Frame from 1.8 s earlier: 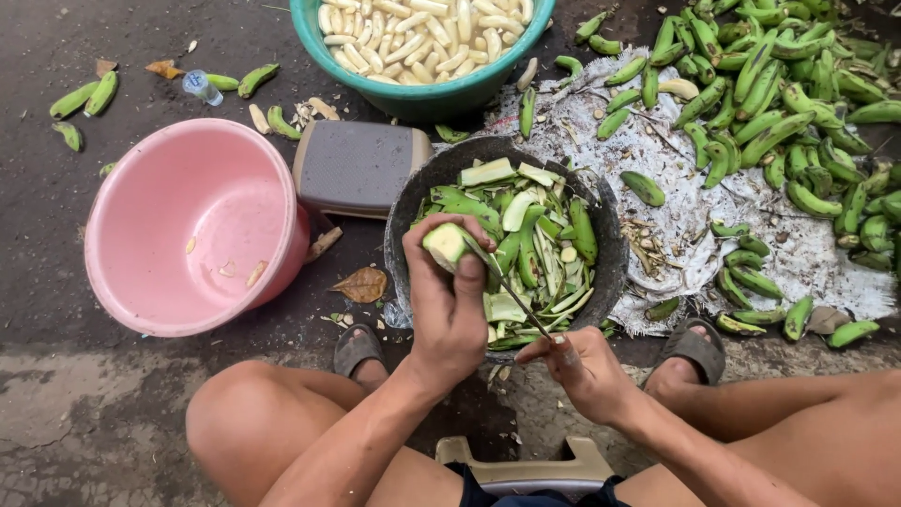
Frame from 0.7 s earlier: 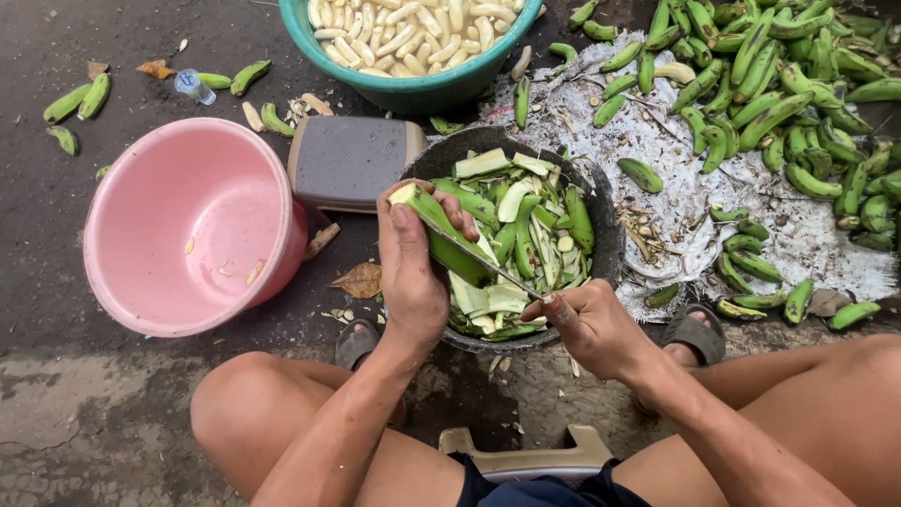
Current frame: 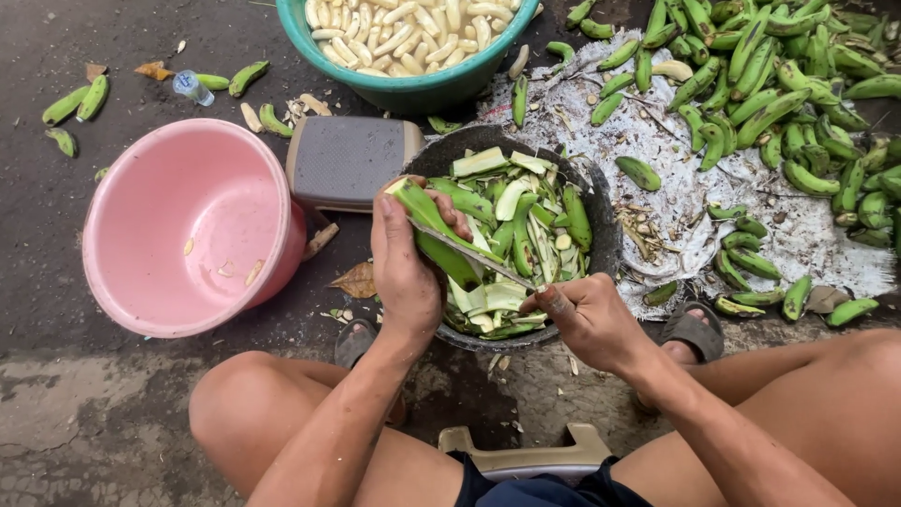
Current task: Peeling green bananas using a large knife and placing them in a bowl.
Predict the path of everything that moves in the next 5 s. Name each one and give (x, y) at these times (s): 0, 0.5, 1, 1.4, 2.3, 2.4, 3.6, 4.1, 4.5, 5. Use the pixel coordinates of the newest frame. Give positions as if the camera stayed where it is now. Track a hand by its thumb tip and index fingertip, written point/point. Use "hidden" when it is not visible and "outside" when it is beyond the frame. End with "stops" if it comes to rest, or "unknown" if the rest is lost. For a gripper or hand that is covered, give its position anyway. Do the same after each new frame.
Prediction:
large knife: (486, 263) (488, 257) (503, 247) (546, 157) (501, 144) (524, 133) (533, 137) (521, 158) (466, 250) (493, 201)
green banana: (436, 232) (440, 234) (448, 229) (511, 266) (492, 275) (499, 279) (512, 260) (484, 289) (474, 301) (470, 293)
left hand: (380, 202)/(421, 182) (383, 197)/(429, 176) (424, 193)/(430, 169) (533, 225)/(510, 204) (503, 230)/(503, 241) (512, 237)/(506, 250) (501, 231)/(503, 267) (467, 220)/(500, 255) (475, 223)/(484, 237) (448, 222)/(493, 257)
right hand: (541, 284)/(521, 317) (542, 282)/(526, 319) (553, 280)/(523, 337) (518, 277)/(523, 259) (519, 262)/(518, 231) (522, 266)/(516, 237) (528, 263)/(517, 240) (527, 233)/(524, 214) (520, 279)/(559, 284) (535, 254)/(572, 286)

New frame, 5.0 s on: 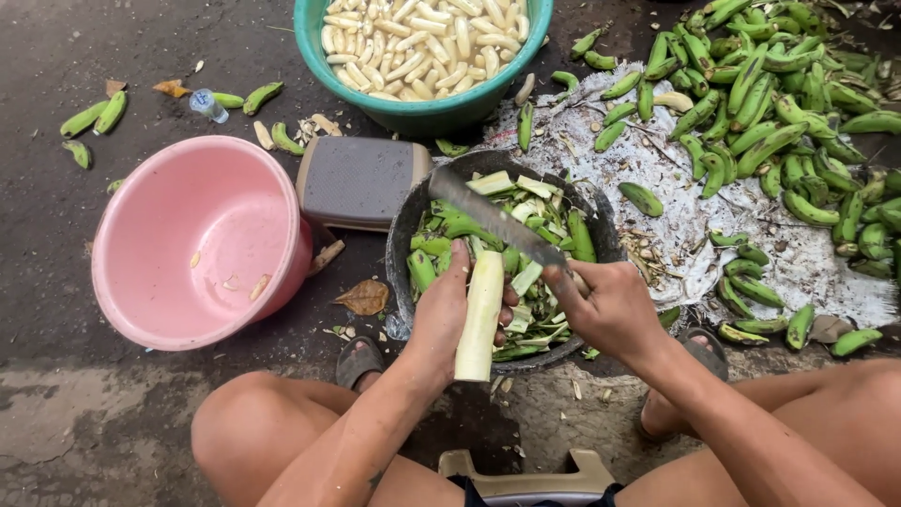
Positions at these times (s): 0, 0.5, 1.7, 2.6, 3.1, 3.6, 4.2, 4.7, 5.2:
large knife: (504, 225) (484, 286) (453, 353) (480, 284) (489, 277) (473, 287) (463, 308) (547, 191) (626, 148)
green banana: (480, 315) (480, 311) (465, 265) (490, 298) (470, 294) (480, 306) (478, 298) (483, 321) (488, 117)
left hand: (459, 244)/(503, 280) (448, 244)/(486, 269) (432, 225)/(476, 235) (470, 241)/(502, 244) (451, 258)/(474, 266) (458, 256)/(491, 265) (462, 253)/(501, 244) (481, 284)/(505, 300) (419, 178)/(444, 183)
right hand: (544, 278)/(580, 311) (544, 312)/(576, 332) (517, 374)/(556, 358) (533, 313)/(582, 328) (544, 308)/(565, 347) (524, 313)/(571, 328) (524, 335)/(560, 345) (588, 235)/(555, 296) (664, 196)/(600, 254)

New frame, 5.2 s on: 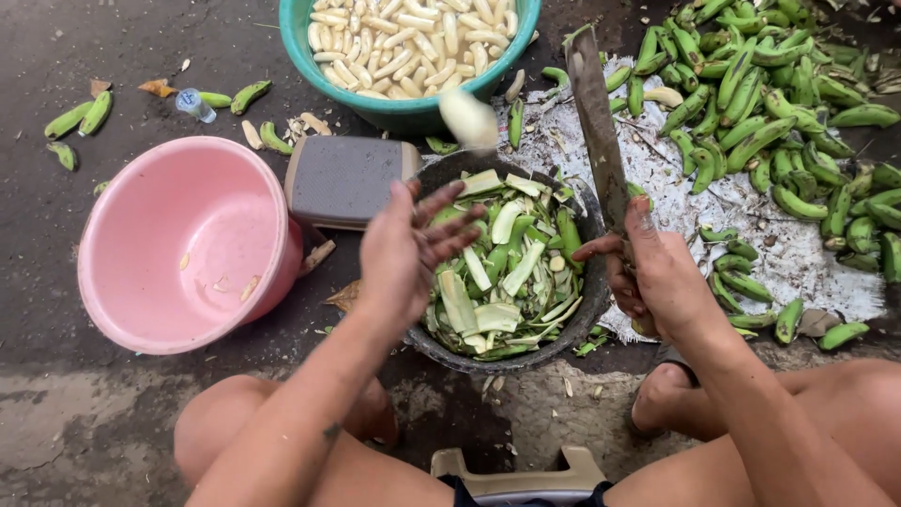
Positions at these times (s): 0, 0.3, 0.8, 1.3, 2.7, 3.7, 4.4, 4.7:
large knife: (602, 148) (586, 152) (595, 155) (562, 175) (530, 248) (497, 288) (491, 283) (492, 295)
green banana: (467, 117) (426, 39) hidden hidden hidden hidden hidden hidden
green banana: hidden hidden hidden (462, 249) (469, 261) (488, 307) (407, 254) (396, 257)
left hand: (395, 180)/(423, 184) (463, 237)/(447, 243) (453, 270)/(436, 254) (495, 247)/(465, 220) (463, 263)/(442, 255) (501, 327)/(493, 328) (436, 258)/(426, 232) (430, 266)/(414, 231)
right hand: (640, 197)/(580, 254) (628, 210)/(579, 263) (635, 212)/(585, 264) (609, 233)/(561, 278) (577, 286)/(537, 319) (552, 319)/(586, 340) (549, 332)/(511, 381) (541, 337)/(515, 388)

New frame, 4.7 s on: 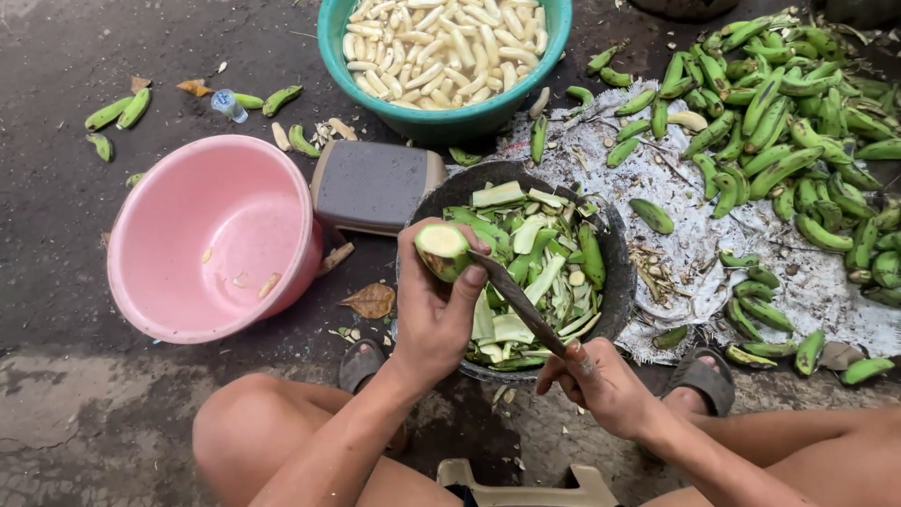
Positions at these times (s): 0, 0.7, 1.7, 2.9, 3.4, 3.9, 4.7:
large knife: (521, 303) (531, 288) (595, 213) (551, 278) (522, 317) (537, 304) (536, 312)
green banana: (448, 255) (479, 256) (503, 263) (455, 255) (439, 265) (444, 242) (444, 238)
left hand: (475, 266)/(458, 233) (480, 261)/(485, 233) (533, 292)/(521, 223) (447, 245)/(447, 207) (468, 271)/(450, 238) (460, 256)/(464, 221) (463, 261)/(449, 206)
right hand: (571, 346)/(538, 397) (589, 314)/(563, 364) (600, 288)/(544, 318) (599, 326)/(529, 360) (571, 358)/(521, 410) (596, 341)/(556, 404) (590, 345)/(562, 404)

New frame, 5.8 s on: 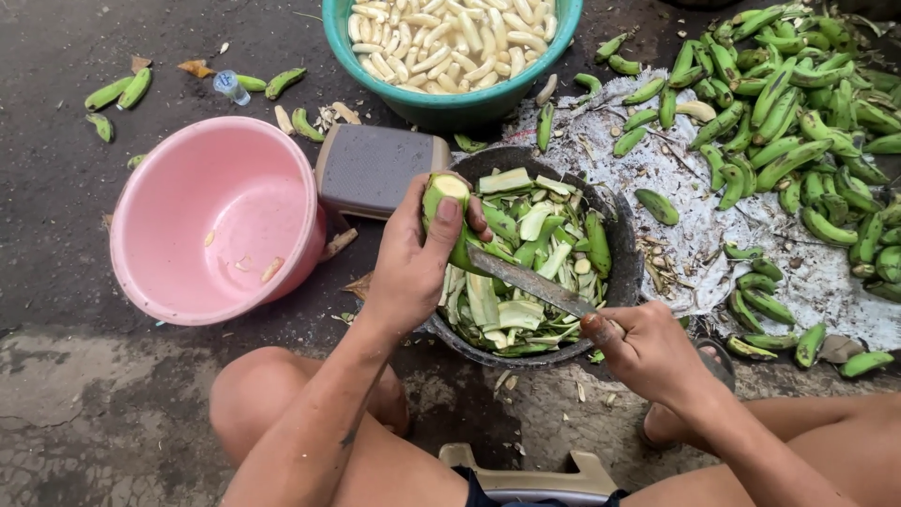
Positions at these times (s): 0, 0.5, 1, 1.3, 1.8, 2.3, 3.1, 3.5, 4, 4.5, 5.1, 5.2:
large knife: (535, 286) (536, 280) (582, 194) (569, 196) (546, 198) (565, 176) (634, 160) (616, 169) (632, 175) (578, 250) (541, 291) (540, 291)
green banana: (455, 223) (465, 227) (509, 248) (528, 245) (540, 254) (544, 259) (516, 252) (522, 267) (558, 262) (512, 232) (474, 236) (473, 237)
left hand: (448, 198)/(470, 190) (460, 215)/(473, 193) (535, 234)/(506, 196) (552, 270)/(519, 197) (550, 269)/(538, 218) (544, 266)/(535, 222) (522, 242)/(515, 218) (541, 250)/(528, 232) (560, 268)/(569, 227) (542, 265)/(522, 213) (509, 251)/(484, 197) (505, 251)/(476, 210)
right hand: (589, 318)/(606, 363) (586, 318)/(558, 374) (543, 318)/(554, 269) (542, 299)/(540, 273) (559, 289)/(554, 280) (563, 278)/(556, 275) (602, 235)/(608, 265) (570, 281)/(568, 269) (585, 278)/(565, 264) (605, 287)/(576, 336) (598, 335)/(547, 360) (597, 338)/(547, 363)

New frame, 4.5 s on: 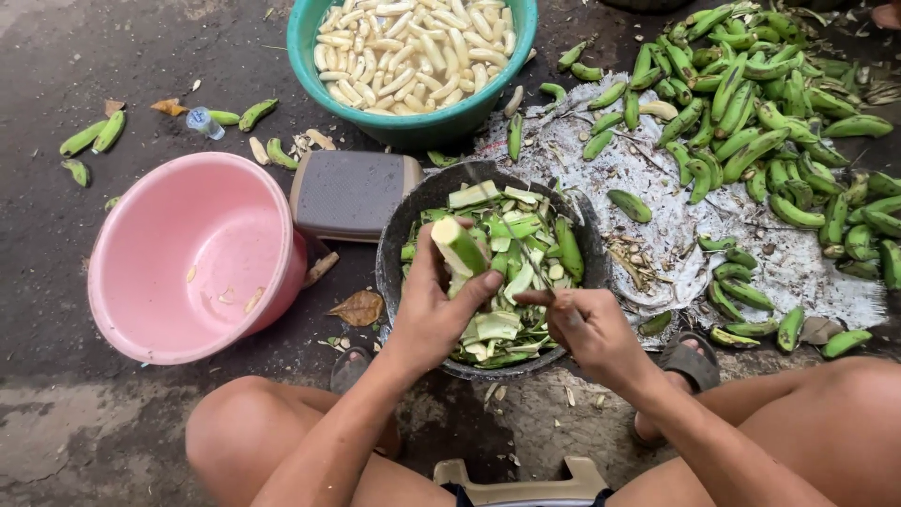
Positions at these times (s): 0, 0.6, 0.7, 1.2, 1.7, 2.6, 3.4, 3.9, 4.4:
large knife: (532, 261) (503, 302) (502, 303) (494, 302) (483, 309) (473, 311) (461, 286) (471, 305) (537, 188)
green banana: (460, 249) (420, 257) (419, 258) (410, 267) (375, 248) (370, 256) (389, 248) (401, 247) (494, 280)
left hand: (491, 279)/(471, 230) (454, 270)/(428, 219) (450, 270)/(421, 232) (438, 269)/(405, 233) (351, 256)/(375, 214) (340, 271)/(369, 227) (323, 232)/(382, 213) (327, 229)/(388, 212) (492, 230)/(492, 252)
right hand: (558, 295)/(539, 345) (557, 342)/(516, 370) (556, 345)/(516, 374) (550, 343)/(513, 390) (535, 345)/(509, 412) (526, 347)/(496, 420) (510, 328)/(485, 393) (496, 335)/(488, 383) (502, 306)/(505, 306)

